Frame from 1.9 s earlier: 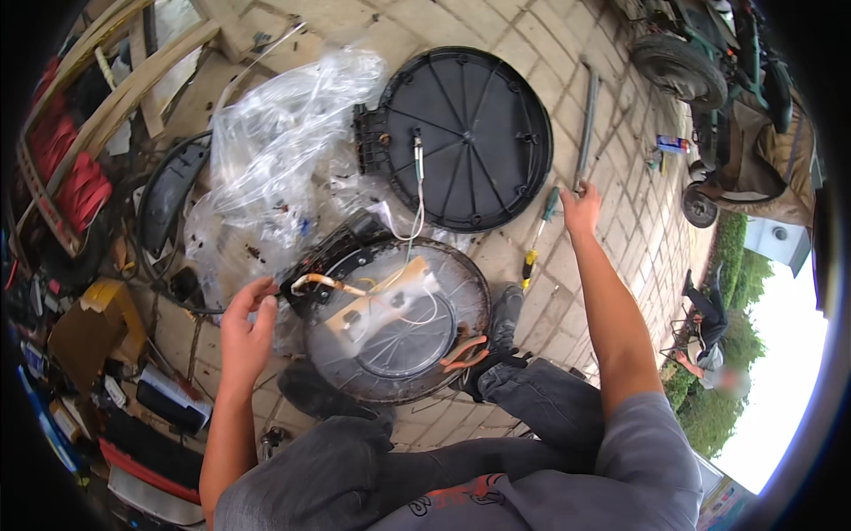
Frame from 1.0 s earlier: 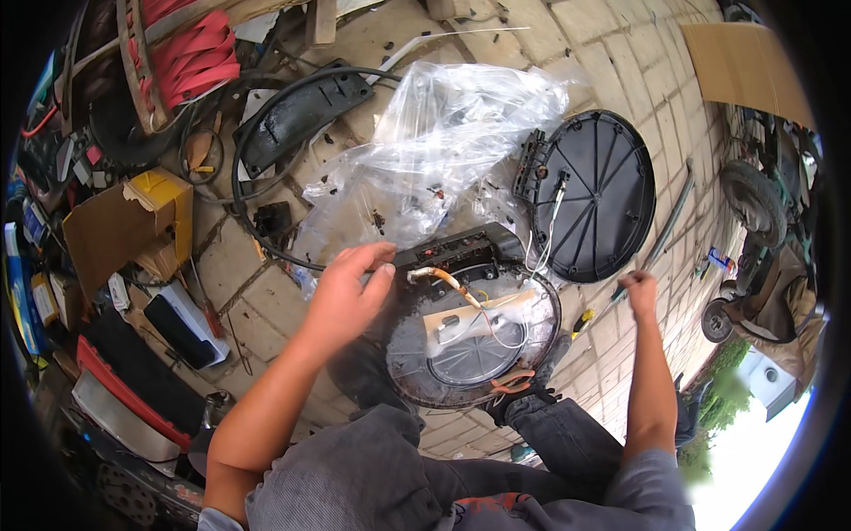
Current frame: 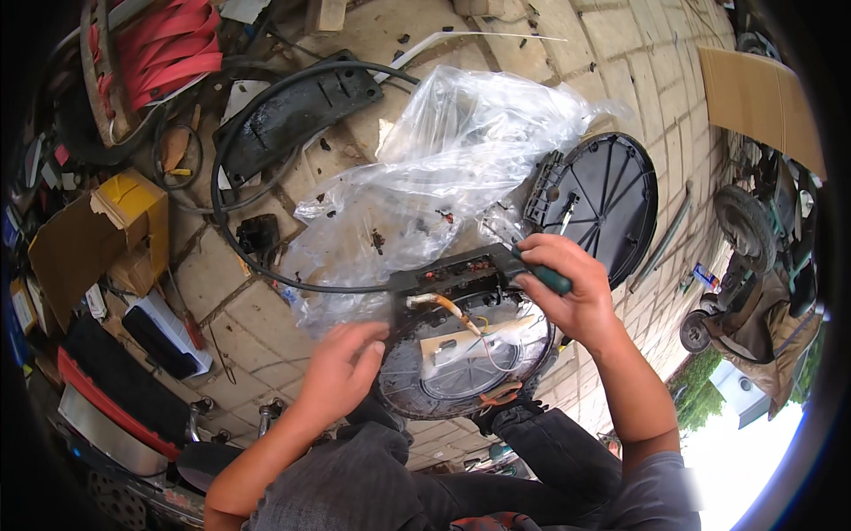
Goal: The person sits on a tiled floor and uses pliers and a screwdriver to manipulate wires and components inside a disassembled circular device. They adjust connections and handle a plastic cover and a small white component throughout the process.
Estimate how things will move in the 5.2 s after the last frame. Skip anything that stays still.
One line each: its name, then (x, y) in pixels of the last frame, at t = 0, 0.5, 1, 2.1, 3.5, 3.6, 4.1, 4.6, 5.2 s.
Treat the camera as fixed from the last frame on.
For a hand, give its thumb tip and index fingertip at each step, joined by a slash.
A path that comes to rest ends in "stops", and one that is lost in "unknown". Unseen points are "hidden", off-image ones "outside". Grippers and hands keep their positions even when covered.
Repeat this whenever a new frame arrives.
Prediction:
green-handled screwdriver: (532, 267) (530, 242) (523, 244) (484, 246) (494, 247) (475, 257) (532, 222) (526, 224) (520, 238)
right hand: (518, 283)/(527, 258) (525, 245)/(526, 232) (523, 239)/(526, 233) (481, 236)/(484, 234) (478, 238)/(493, 237) (468, 247)/(481, 244) (515, 212)/(525, 215) (498, 224)/(515, 218) (501, 235)/(517, 231)

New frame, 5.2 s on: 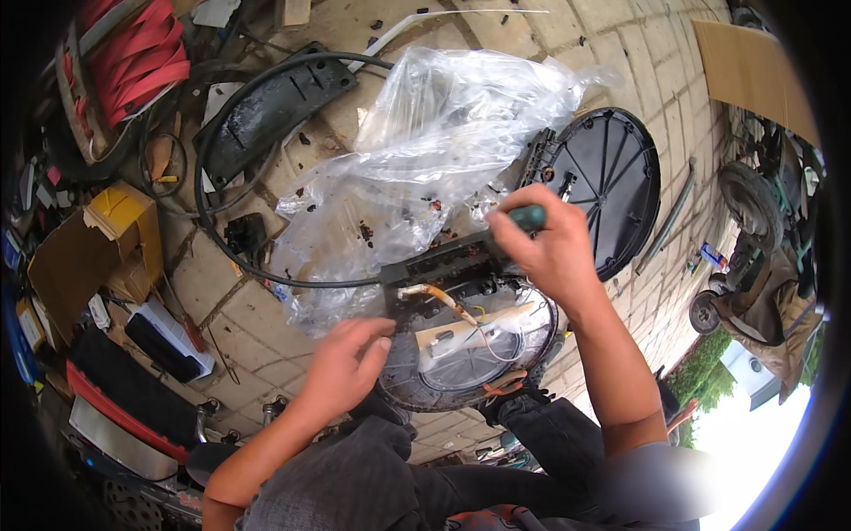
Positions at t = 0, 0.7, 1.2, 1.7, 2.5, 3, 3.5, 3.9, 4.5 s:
green-handled screwdriver: (511, 222) (524, 228) (516, 234) (498, 280) (534, 293) (505, 292) (496, 285) (500, 297) (474, 304)
orange-sleeved wire bundle: (443, 296) (443, 296) (443, 296) (443, 296) (443, 296) (443, 296) (431, 299) (426, 307) (423, 308)
right hand: (491, 219)/(510, 214) (505, 223)/(517, 217) (515, 248)/(528, 223) (511, 312)/(501, 296) (540, 307)/(550, 289) (512, 306)/(520, 294) (504, 294)/(507, 279) (507, 311)/(514, 296) (482, 310)/(488, 298)

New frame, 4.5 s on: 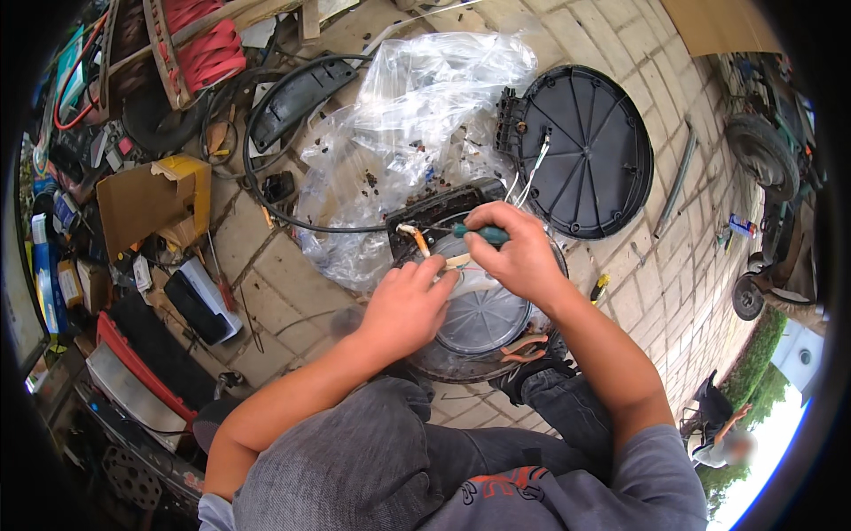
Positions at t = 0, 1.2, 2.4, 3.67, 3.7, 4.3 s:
green-handled screwdriver: (464, 231) (459, 263) (466, 242) (467, 238) (467, 238) (468, 222)
right hand: (472, 237)/(476, 224) (461, 282)/(464, 254) (471, 254)/(469, 234) (471, 251)/(471, 233) (472, 249)/(472, 232) (476, 224)/(474, 221)

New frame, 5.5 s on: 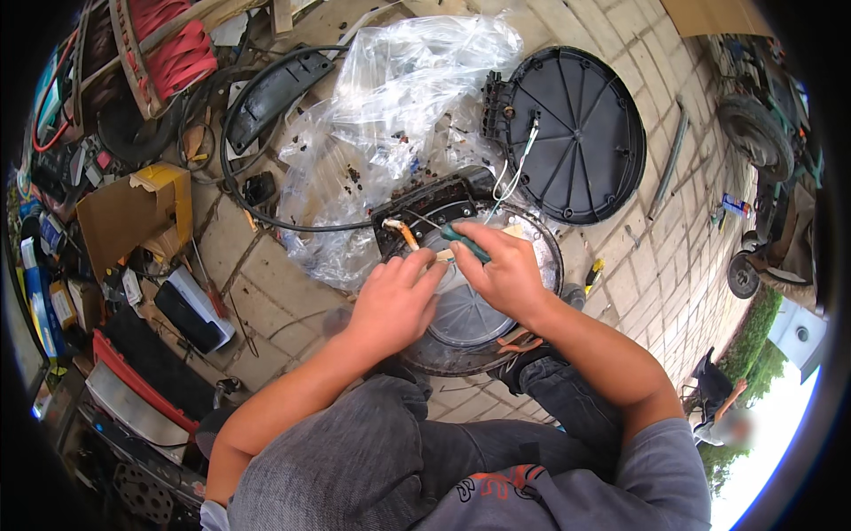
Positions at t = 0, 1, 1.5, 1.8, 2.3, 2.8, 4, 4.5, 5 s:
green-handled screwdriver: (451, 234) (469, 210) (486, 204) (492, 223) (474, 232) (460, 238) (467, 215) (487, 199) (463, 248)
orange-sleeved wire bundle: (410, 238) (423, 224) stops
left hand: (427, 302)/(443, 263) (383, 198)/(400, 163) (374, 191)/(369, 166) (368, 234)/(362, 217) (389, 262)/(386, 244) (396, 268)/(392, 250) (397, 208)/(408, 157) (317, 214)/(310, 188) (357, 260)/(353, 239)
right hand: (454, 247)/(458, 226) (475, 235)/(475, 207) (492, 229)/(494, 201) (497, 240)/(498, 216) (481, 249)/(481, 226) (464, 257)/(466, 236) (479, 244)/(473, 226) (483, 226)/(490, 197) (473, 270)/(471, 241)

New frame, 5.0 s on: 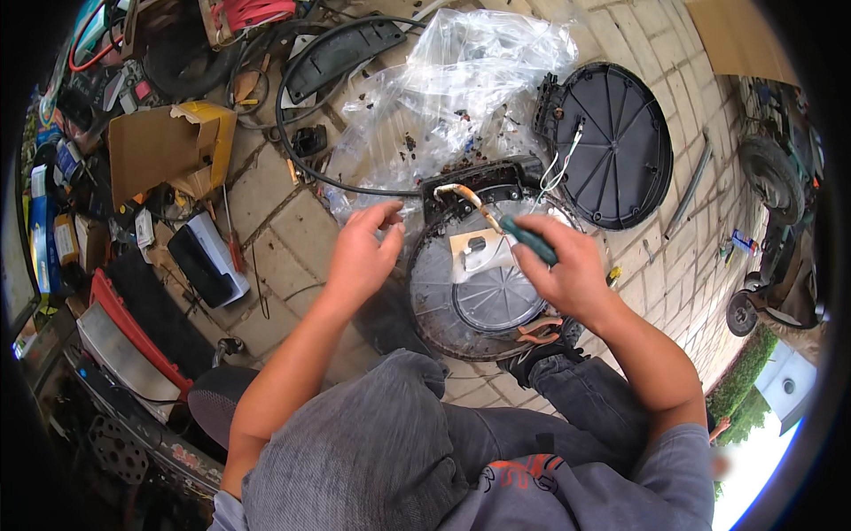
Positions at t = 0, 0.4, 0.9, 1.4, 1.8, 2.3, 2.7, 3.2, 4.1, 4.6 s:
green-handled screwdriver: (511, 227) (493, 241) (474, 273) (461, 275) (456, 268) (452, 274) (447, 286) (454, 285) (478, 282) (454, 282)
left hand: (398, 228)/(396, 207) (410, 281)/(402, 262) (411, 287)/(398, 268) (409, 263)/(397, 249) (406, 260)/(394, 249) (403, 255)/(392, 245) (411, 256)/(402, 240) (410, 251)/(402, 233) (405, 215)/(407, 210) (405, 249)/(403, 235)
right hand: (518, 249)/(520, 221) (505, 263)/(502, 238) (489, 295)/(481, 275) (477, 292)/(468, 274) (477, 281)/(465, 270) (463, 290)/(455, 266) (451, 304)/(452, 279) (458, 302)/(459, 276) (477, 297)/(483, 273) (458, 300)/(459, 276)

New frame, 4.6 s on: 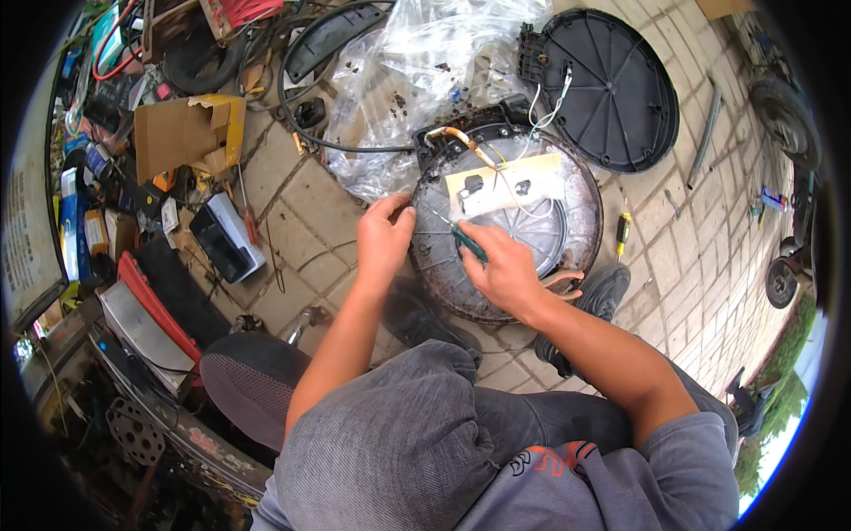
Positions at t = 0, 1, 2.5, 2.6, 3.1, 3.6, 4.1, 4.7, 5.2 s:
green-handled screwdriver: (457, 232) (482, 222) (469, 229) (463, 227) (459, 227) (456, 229) (453, 231) (469, 217) (467, 212)
left hand: (409, 208)/(407, 196) (433, 205)/(431, 187) (391, 186)/(390, 170) (409, 194)/(407, 184) (412, 199)/(409, 188) (416, 200)/(410, 189) (414, 199)/(409, 187) (426, 197)/(423, 188) (395, 173)/(395, 164)
right hand: (463, 252)/(461, 226) (486, 241)/(487, 215) (472, 250)/(472, 222) (467, 247)/(466, 220) (465, 244)/(462, 220) (458, 243)/(461, 220) (455, 247)/(459, 224) (474, 235)/(477, 213) (471, 230)/(473, 205)

